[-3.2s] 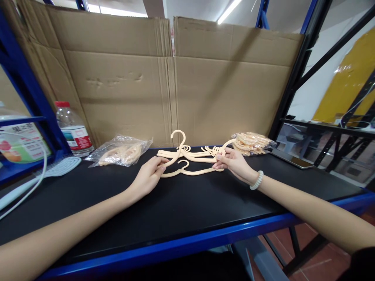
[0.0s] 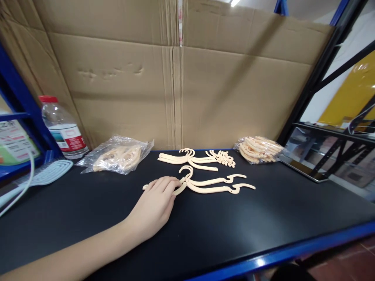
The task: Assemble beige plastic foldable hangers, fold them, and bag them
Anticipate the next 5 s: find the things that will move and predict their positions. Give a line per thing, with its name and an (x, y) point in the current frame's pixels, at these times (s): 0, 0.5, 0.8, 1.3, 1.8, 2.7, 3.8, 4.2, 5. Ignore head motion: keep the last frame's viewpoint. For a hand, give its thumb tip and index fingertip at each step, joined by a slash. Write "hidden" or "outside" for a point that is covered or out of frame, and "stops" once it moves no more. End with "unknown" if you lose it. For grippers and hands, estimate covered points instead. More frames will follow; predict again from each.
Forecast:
beige plastic hanger: (194, 188) (196, 197) (198, 200) (196, 195) stops
beige plastic hanger: (195, 183) (195, 183) (195, 183) (195, 187) (199, 195) stops
beige plastic hanger: (194, 165) (194, 165) (194, 165) (194, 165) (194, 165) (193, 161) (192, 171) (192, 177) (193, 175)
beige hanger end piece: hidden hidden hidden hidden hidden (226, 154) (233, 157) (233, 163) (230, 165)
left hand: (172, 194)/(183, 187) (170, 195)/(180, 193) (171, 193)/(181, 189) (172, 192)/(182, 187) (166, 169)/(173, 163) (171, 163)/(173, 163) (169, 182)/(173, 177) (167, 182)/(171, 180) (168, 183)/(171, 181)

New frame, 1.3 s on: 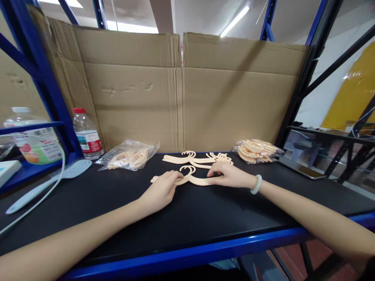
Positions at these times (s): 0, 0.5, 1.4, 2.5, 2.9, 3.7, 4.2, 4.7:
left hand: (175, 184)/(184, 180) (171, 167)/(176, 162) (175, 162)/(176, 163) (172, 175)/(176, 172) stops
right hand: (210, 179)/(210, 178) (223, 158)/(220, 157) (223, 152)/(221, 153) (223, 165)/(227, 163) (222, 168)/(225, 168) (220, 170)/(224, 170) (218, 173)/(224, 170) (220, 168)/(225, 167)

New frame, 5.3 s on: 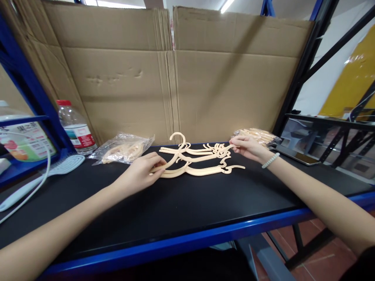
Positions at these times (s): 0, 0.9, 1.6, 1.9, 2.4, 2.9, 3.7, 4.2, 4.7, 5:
beige plastic hanger: (186, 158) (191, 171) stops
beige hanger end piece: (226, 150) (229, 167) hidden hidden hidden hidden (232, 166) stops
left hand: (164, 168)/(165, 169) (164, 178)/(165, 179) (169, 178)/(172, 178) (170, 177)/(173, 176) (167, 178)/(173, 174) (161, 170)/(166, 167) (157, 169)/(162, 168) (166, 157)/(171, 152) (173, 156)/(175, 154) (172, 155)/(173, 155)
right hand: (231, 143)/(230, 144) (234, 167)/(233, 168) (211, 179)/(205, 172) (212, 177)/(206, 171) (211, 176)/(205, 170) (214, 162)/(210, 161) (226, 146)/(225, 150) (211, 150)/(209, 151) (202, 152)/(199, 151) (202, 153)/(202, 152)

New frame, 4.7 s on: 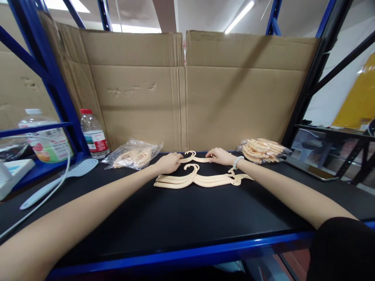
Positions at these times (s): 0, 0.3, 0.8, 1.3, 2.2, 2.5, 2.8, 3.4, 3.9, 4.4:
beige plastic hanger: (197, 160) (197, 160) (197, 157) (193, 159) (194, 170) (195, 170) (195, 171) (196, 172) (193, 166) (196, 176)
beige hanger end piece: hidden hidden hidden (233, 157) (225, 156) (233, 157) (230, 159) (230, 160) (234, 157) (240, 169)
left hand: (180, 164)/(182, 162) (180, 163)/(180, 163) (176, 161)/(175, 161) (174, 171)/(178, 167) (175, 179)/(175, 179) (174, 179)/(174, 179) (175, 179)/(175, 178) (175, 180)/(176, 180) (174, 176)/(177, 174) (172, 184)/(170, 186)
right hand: (209, 162)/(206, 160) (209, 162)/(209, 162) (217, 154)/(216, 154) (235, 160)/(231, 161) (228, 167)/(230, 163) (228, 169)/(226, 164) (227, 169)/(229, 170) (223, 172)/(228, 172) (226, 169)/(223, 161) (241, 170)/(239, 167)

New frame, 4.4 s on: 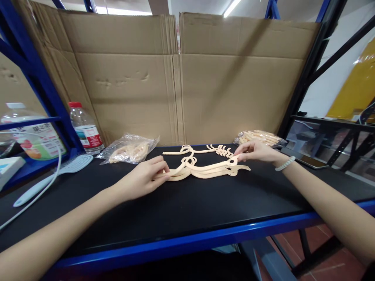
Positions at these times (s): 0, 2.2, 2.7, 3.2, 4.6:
beige plastic hanger: (195, 151) (195, 151) (195, 151) (195, 151) (190, 143)
beige hanger end piece: (236, 158) (238, 166) stops
left hand: (168, 175)/(167, 178) (171, 183)/(178, 170) (172, 181)/(177, 168) (172, 162)/(176, 156) (175, 148)/(178, 148)

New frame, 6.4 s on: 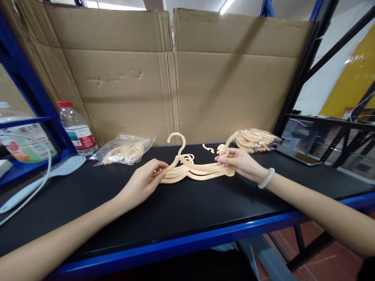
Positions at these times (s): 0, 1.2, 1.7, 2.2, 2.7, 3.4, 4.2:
beige plastic hanger: (187, 162) (187, 165) (187, 165) (187, 166) (188, 167) (187, 161) (190, 183)
beige hanger end piece: (227, 145) (221, 151) (224, 150) (222, 153) (223, 152) (227, 149) (232, 174)
left hand: (166, 173)/(167, 170) (166, 174)/(168, 171) (165, 174)/(166, 172) (165, 174)/(167, 172) (166, 175)/(168, 173) (166, 174)/(169, 169) (162, 188)/(166, 187)
right hand: (219, 160)/(220, 157) (216, 167)/(221, 165) (218, 161)/(220, 162) (218, 163)/(222, 166) (216, 163)/(221, 165) (217, 160)/(223, 160) (235, 174)/(233, 171)

